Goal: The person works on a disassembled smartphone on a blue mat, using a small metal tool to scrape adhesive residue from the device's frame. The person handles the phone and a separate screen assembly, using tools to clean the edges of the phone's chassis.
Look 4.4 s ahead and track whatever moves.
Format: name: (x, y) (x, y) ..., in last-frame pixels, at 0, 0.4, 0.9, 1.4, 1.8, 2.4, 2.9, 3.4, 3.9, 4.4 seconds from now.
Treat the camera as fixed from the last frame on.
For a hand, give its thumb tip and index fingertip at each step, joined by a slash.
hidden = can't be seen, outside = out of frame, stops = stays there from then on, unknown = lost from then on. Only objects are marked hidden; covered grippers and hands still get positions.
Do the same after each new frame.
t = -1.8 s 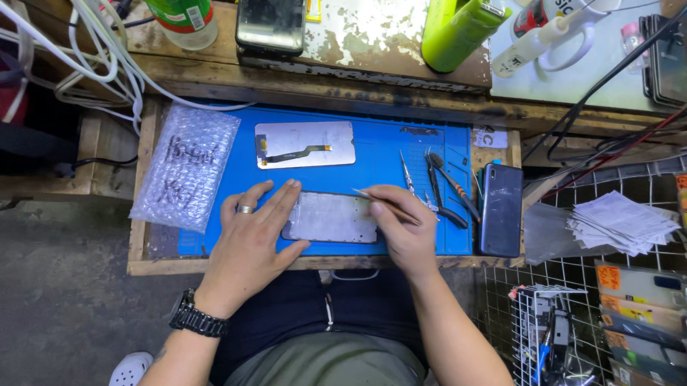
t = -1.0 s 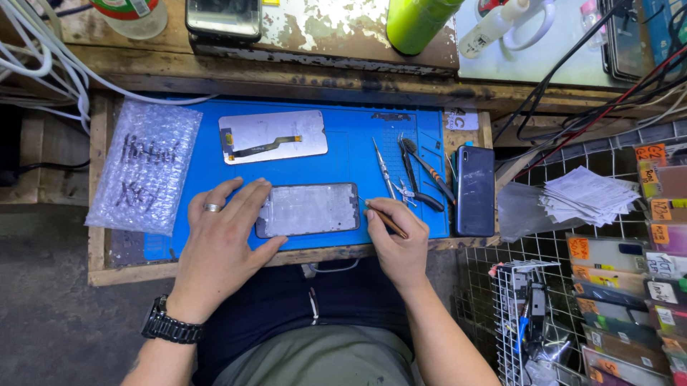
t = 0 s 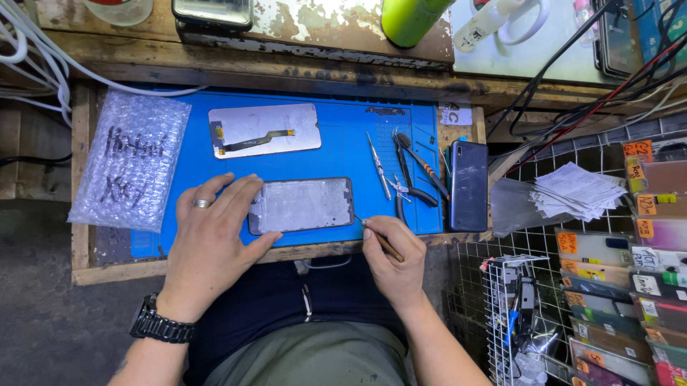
smartphone chassis without screen: (301, 205) (300, 206) (300, 206) (299, 206) (298, 206) (298, 206) (298, 207) (296, 207) (297, 207) (280, 204)
small metal scraper with brown handle: (381, 240) (383, 244) (374, 240) (350, 243) (361, 234) (351, 232) (342, 234) (311, 238) (335, 233) (341, 222)
left hand: (277, 237)/(258, 181) (275, 237)/(256, 181) (276, 238)/(256, 183) (275, 238)/(255, 183) (269, 241)/(255, 181) (267, 239)/(255, 181) (270, 240)/(256, 182) (268, 241)/(255, 182) (270, 240)/(254, 182) (275, 251)/(242, 209)
right hand: (368, 230)/(369, 224) (368, 232)/(367, 229) (356, 233)/(354, 231) (334, 235)/(332, 232) (345, 232)/(340, 226) (336, 232)/(332, 227) (326, 235)/(321, 232) (298, 240)/(295, 235) (321, 229)/(318, 224) (332, 229)/(325, 209)

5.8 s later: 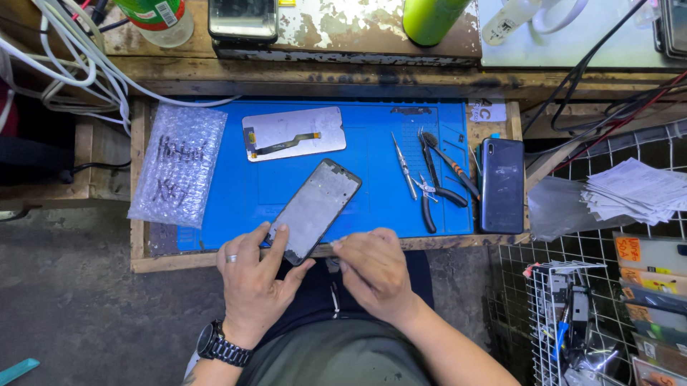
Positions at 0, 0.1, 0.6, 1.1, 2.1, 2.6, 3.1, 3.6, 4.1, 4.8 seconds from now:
smartphone chassis without screen: (313, 210) (314, 212) (314, 211) (314, 214) (331, 223) (334, 224) stops
small metal scraper with brown handle: (354, 243) (353, 244) hidden hidden (400, 239) (390, 294) stops
left hand: (312, 266)/(283, 230) (312, 266)/(285, 229) (312, 265)/(283, 229) (312, 266)/(284, 230) (329, 250)/(304, 199) (343, 252)/(330, 224) (349, 251)/(332, 222) (350, 250)/(332, 222) (355, 253)/(333, 223) (354, 253)/(332, 222)
right hand: (345, 259)/(338, 245) (346, 256)/(340, 241) (346, 265)/(338, 246) (344, 268)/(334, 252) (388, 242)/(386, 229) (378, 283)/(384, 276) stops

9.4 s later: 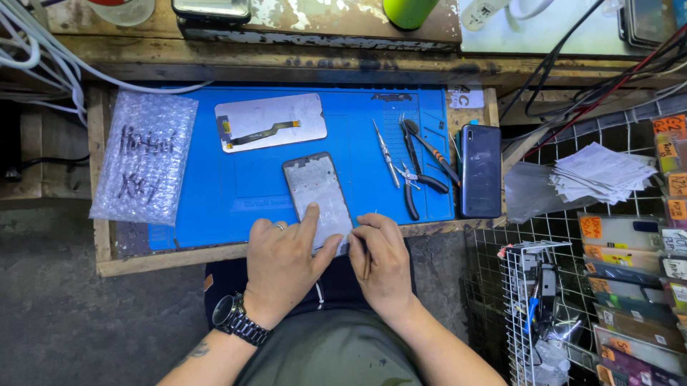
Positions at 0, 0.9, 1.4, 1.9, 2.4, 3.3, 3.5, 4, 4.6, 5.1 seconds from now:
smartphone chassis without screen: (319, 206) (319, 223) (319, 225) (317, 224) stops
small metal scraper with brown handle: (364, 249) (364, 229) (358, 216) (355, 217) (356, 215) (352, 210) (357, 204) (367, 202) (351, 175) (347, 172)
left hand: (337, 239)/(316, 208) (341, 249)/(321, 197) (343, 252)/(325, 196) (341, 252)/(325, 198) (339, 250)/(322, 196) stops
right hand: (352, 237)/(356, 230) (353, 222)/(352, 207) (344, 209)/(343, 196) (341, 210)/(341, 199) (341, 207)/(342, 196) (337, 199)/(338, 191) (341, 196)/(341, 187) (346, 194)/(342, 183) (333, 177)/(330, 168) (328, 173)/(326, 167)

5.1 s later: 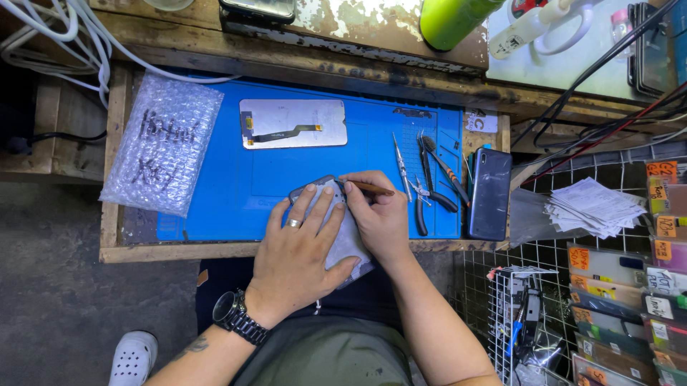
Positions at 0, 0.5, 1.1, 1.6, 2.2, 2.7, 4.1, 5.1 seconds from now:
small metal scraper with brown handle: (366, 187) (363, 193) (379, 201) (375, 199) (365, 202) (376, 205) stops
right hand: (347, 186)/(345, 179) (345, 189)/(345, 184) (360, 198)/(358, 192) (356, 197)/(352, 190) (347, 198)/(351, 191) (356, 201)/(353, 194) (357, 212)/(357, 205) (358, 209)/(355, 201)

